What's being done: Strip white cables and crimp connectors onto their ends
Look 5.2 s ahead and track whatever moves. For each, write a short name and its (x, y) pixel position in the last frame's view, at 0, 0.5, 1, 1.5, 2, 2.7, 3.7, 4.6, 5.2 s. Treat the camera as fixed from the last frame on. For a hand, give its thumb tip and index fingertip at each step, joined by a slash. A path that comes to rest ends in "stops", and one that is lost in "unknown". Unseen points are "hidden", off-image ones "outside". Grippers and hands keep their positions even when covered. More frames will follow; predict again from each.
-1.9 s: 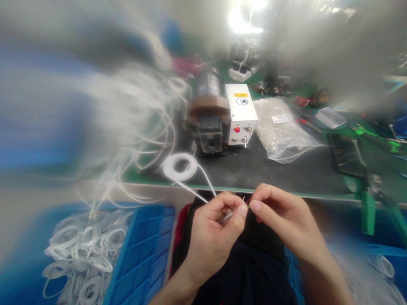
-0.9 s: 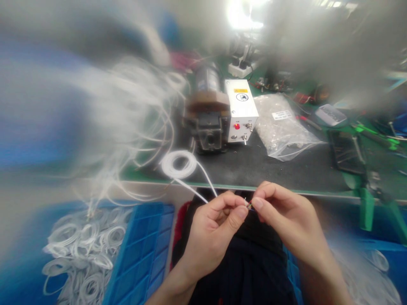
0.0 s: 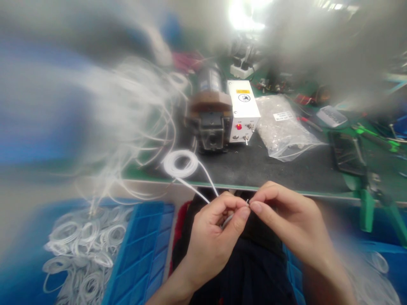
left hand: (245, 208)/(247, 213) (246, 208)/(249, 214) (245, 204)/(242, 198) (243, 206)/(248, 205) (240, 200)/(241, 198) (234, 199)/(234, 198) (246, 202)/(248, 209) (248, 209)/(250, 211) (246, 206)/(247, 212)
right hand: (251, 204)/(253, 211) (250, 201)/(255, 211) (251, 207)/(255, 215) (249, 198)/(252, 207) (247, 192)/(245, 196) (241, 203)/(243, 213) (250, 203)/(251, 205) (251, 200)/(253, 210) (248, 202)/(251, 210)

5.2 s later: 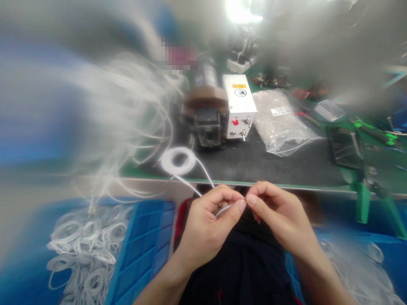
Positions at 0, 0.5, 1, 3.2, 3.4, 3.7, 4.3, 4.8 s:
coiled white cable: (179, 162) (179, 162) (179, 162) (234, 162) (240, 165) stops
green-handled crimping pliers: (370, 181) (370, 181) (370, 181) outside (397, 205) (389, 202) (390, 201) (394, 201)
left hand: (243, 201)/(244, 207) (243, 203)/(245, 210) (245, 202)/(247, 208) (361, 193)/(360, 200) (359, 197)/(359, 204) (345, 197)/(346, 205) (343, 198)/(344, 205) (341, 198)/(343, 205)
right hand: (244, 197)/(248, 205) (248, 197)/(252, 207) (254, 198)/(254, 208) (361, 231)/(352, 209) (334, 221)/(325, 211) (328, 216)/(326, 213) (327, 211)/(325, 203) (329, 211)/(327, 203)

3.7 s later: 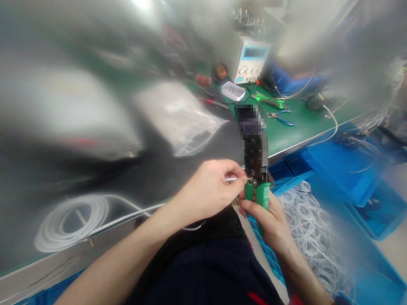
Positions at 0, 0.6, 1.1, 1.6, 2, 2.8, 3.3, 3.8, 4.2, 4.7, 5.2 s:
coiled white cable: (73, 223) (76, 222) (75, 222) (74, 222) (72, 222) (27, 243) (13, 254) (20, 251) (15, 253) outside outside
green-handled crimping pliers: (257, 180) (254, 180) (254, 180) (255, 181) (255, 181) (236, 163) (216, 174) (177, 196) stops
left hand: (245, 180)/(247, 186) (245, 181)/(247, 186) (243, 181)/(247, 187) (245, 181)/(247, 187) (246, 181)/(247, 188) (69, 251)/(73, 271) (133, 240)/(146, 244) (125, 247)/(138, 249) (123, 250)/(136, 257) (129, 258)/(137, 267) (131, 259)/(136, 273)
right hand: (244, 200)/(243, 197) (242, 196)/(241, 187) (242, 196)/(241, 187) (242, 197)/(242, 188) (242, 194)/(243, 190) (244, 171)/(262, 151) (210, 132)/(216, 130) (212, 134)/(215, 132) (207, 142)/(207, 140) (141, 243)/(133, 239) (141, 251)/(127, 243)

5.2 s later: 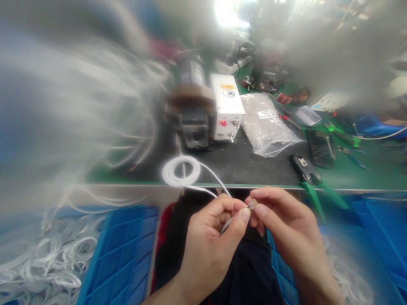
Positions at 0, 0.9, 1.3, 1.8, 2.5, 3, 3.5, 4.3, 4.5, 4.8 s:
clear plastic connector plug: (252, 205) (248, 207) (248, 208) (249, 208) (251, 207) (252, 205) (250, 206) (247, 213) stops
left hand: (250, 210)/(253, 221) (248, 211)/(248, 216) (247, 211)/(248, 216) (247, 211)/(247, 217) (250, 209)/(250, 217) (248, 208)/(247, 217) (250, 210)/(251, 219) (246, 215)/(249, 223) (244, 217)/(246, 220) (245, 218)/(244, 220)
right hand: (253, 208)/(252, 198) (253, 211)/(247, 206) (252, 211)/(247, 207) (253, 212)/(248, 206) (253, 209)/(251, 204) (254, 208)/(257, 202) (250, 210)/(253, 207) (252, 220)/(250, 218) (252, 221)/(251, 218) (249, 218)/(250, 217)

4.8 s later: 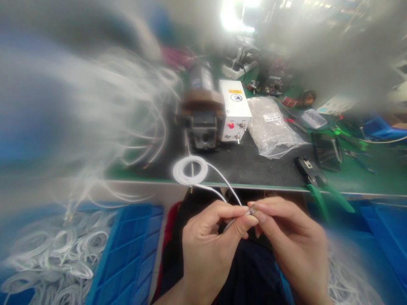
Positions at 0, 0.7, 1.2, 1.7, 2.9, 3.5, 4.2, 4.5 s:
clear plastic connector plug: (252, 210) (249, 193) (245, 184) (274, 208) (247, 184) (246, 187) stops
left hand: (251, 215)/(250, 216) (247, 204)/(241, 201) (237, 195)/(231, 178) (243, 190)/(242, 182) (249, 195)/(246, 174) (248, 196)/(247, 183) (246, 198)/(247, 183) (244, 198)/(246, 185)
right hand: (255, 214)/(256, 213) (257, 202)/(261, 188) (239, 208)/(233, 221) (246, 201)/(244, 227) (252, 202)/(244, 203) (249, 205)/(242, 203) (247, 206)/(239, 203) (246, 208)/(239, 204)

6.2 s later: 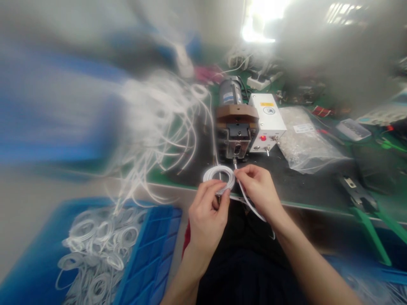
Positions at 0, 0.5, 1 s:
right hand: (233, 171)/(236, 177) (234, 168)/(238, 177) (233, 160)/(236, 171)

